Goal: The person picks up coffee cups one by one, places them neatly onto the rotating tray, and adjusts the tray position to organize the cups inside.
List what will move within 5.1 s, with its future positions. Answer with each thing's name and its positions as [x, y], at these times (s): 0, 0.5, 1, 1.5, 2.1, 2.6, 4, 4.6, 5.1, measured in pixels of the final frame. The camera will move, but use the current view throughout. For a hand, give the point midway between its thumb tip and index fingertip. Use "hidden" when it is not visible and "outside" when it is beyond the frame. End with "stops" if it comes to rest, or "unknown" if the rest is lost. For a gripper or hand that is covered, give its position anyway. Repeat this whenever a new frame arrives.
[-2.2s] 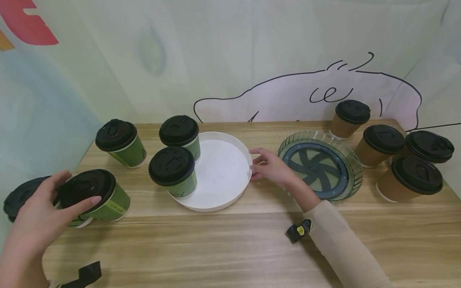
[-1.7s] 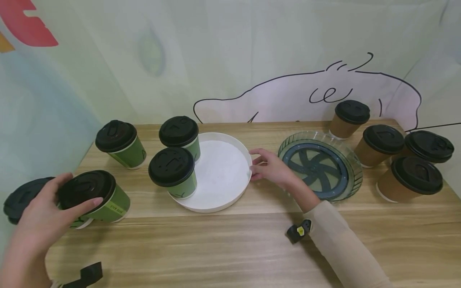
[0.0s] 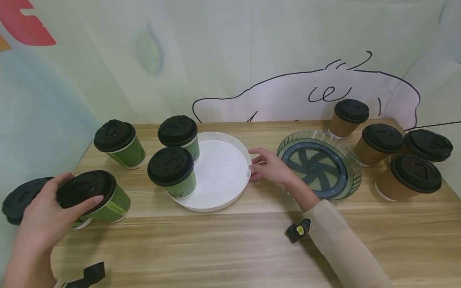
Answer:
green coffee cup with black lid: [179, 137] [179, 137] [179, 137] [179, 137] [185, 135] [195, 132] [219, 132] [224, 133] [226, 133]
green coffee cup with black lid: [173, 172] [173, 172] [173, 172] [173, 172] [171, 166] [170, 157] [183, 137] [187, 135] [189, 134]
green coffee cup with black lid: [97, 197] [101, 197] [108, 194] [111, 191] [114, 190] [115, 188] hidden [144, 161] [162, 158]
left hand: [76, 181] [82, 181] [89, 179] [91, 176] [94, 175] [95, 174] unknown

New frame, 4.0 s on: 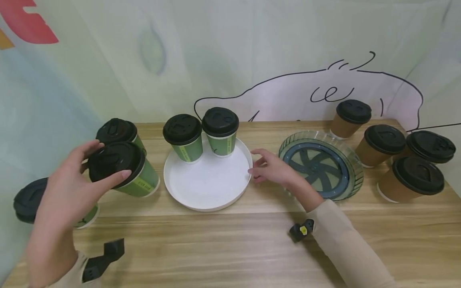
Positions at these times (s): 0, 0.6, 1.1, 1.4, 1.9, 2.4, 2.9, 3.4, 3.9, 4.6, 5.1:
green coffee cup with black lid: [221, 131] [226, 132] [228, 133] [228, 134] [228, 134] [228, 134] [228, 134] [228, 134] [228, 134] [230, 136] [234, 139]
green coffee cup with black lid: [184, 137] [189, 134] [191, 133] [191, 133] [191, 133] [191, 133] [191, 133] [191, 133] [191, 133] [195, 132] [202, 130]
green coffee cup with black lid: hidden [146, 160] [164, 157] [171, 160] [175, 165] [174, 163] [173, 162] [171, 162] [171, 162] [171, 159] [173, 154]

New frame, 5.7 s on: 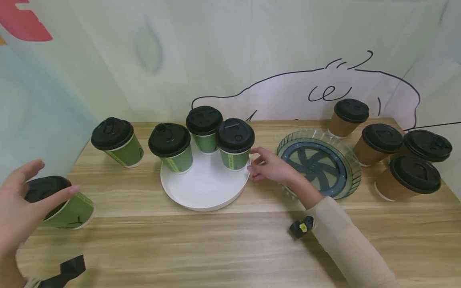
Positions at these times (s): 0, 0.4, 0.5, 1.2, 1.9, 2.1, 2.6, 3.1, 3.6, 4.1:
green coffee cup with black lid: [53, 203] [53, 203] [53, 203] [53, 203] [51, 202] [54, 201] [72, 191] [100, 178] [125, 171] [149, 167]
left hand: [51, 173] [38, 182] [37, 183] [29, 190] [29, 188] [32, 187] [49, 174] [83, 161] [112, 154] [137, 151]

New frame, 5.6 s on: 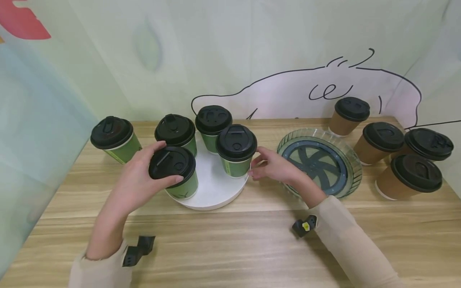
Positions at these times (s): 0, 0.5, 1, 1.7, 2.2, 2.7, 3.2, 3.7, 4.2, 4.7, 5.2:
green coffee cup with black lid: [236, 150] [236, 150] [237, 151] [236, 155] [234, 159] [232, 162] [229, 167] [222, 174] [214, 177] [208, 179] [202, 180]
green coffee cup with black lid: [213, 128] [213, 128] [214, 128] [219, 129] [222, 130] [225, 131] [230, 135] [234, 141] [236, 146] [237, 150] [236, 155]
green coffee cup with black lid: [177, 138] [177, 138] [179, 137] [181, 135] [185, 133] [188, 131] [194, 128] [201, 127] [208, 127] [212, 128] [216, 129]
green coffee cup with black lid: [175, 172] [175, 172] [174, 172] [171, 168] [170, 165] [168, 162] [169, 155] [170, 149] [173, 143] [175, 140] [179, 137]
green coffee cup with black lid: [117, 140] [117, 140] [117, 140] [117, 140] [117, 140] [117, 140] [118, 140] [119, 140] [119, 147] [128, 159] [140, 162]
left hand: [165, 159] [155, 153] [122, 139] [104, 133] [100, 129] [102, 124] [102, 124] [102, 125] [101, 132] [113, 144] [127, 149]
right hand: [238, 161] [240, 158] [244, 158] stops

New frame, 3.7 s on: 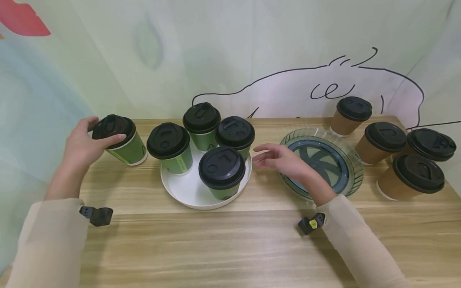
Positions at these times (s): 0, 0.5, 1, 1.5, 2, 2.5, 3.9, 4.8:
green coffee cup with black lid: [223, 173] [215, 176] [209, 178] [202, 179] [199, 180] [199, 179] [210, 178] [213, 176]
green coffee cup with black lid: [235, 140] [237, 146] [238, 149] [237, 154] [237, 156] [237, 156] [238, 148] [238, 146]
green coffee cup with black lid: [202, 126] [209, 126] [213, 127] [218, 128] [220, 128] [219, 128] [213, 126] [211, 125]
green coffee cup with black lid: [171, 148] [174, 142] [176, 140] [180, 136] [182, 134] [182, 133] [177, 136] [175, 137]
green coffee cup with black lid: [120, 139] [120, 146] [130, 158] [142, 162] [154, 160] [156, 158] [168, 167] [170, 169]
left hand: [103, 124] [102, 130] [114, 143] [128, 148] [141, 147] [143, 146] [156, 158] [159, 160]

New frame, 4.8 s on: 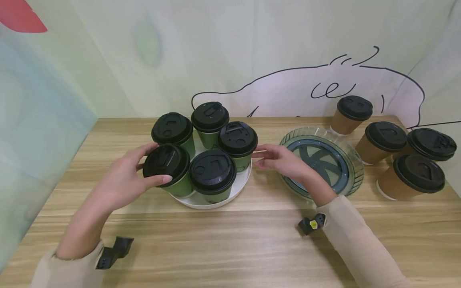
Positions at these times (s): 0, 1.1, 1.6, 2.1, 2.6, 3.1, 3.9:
left hand: [158, 160] [150, 150] [177, 144] [220, 143] [264, 152] [281, 167] [275, 162]
right hand: [246, 156] [247, 156] [255, 148] [269, 136] [282, 132] [288, 134] [306, 142]

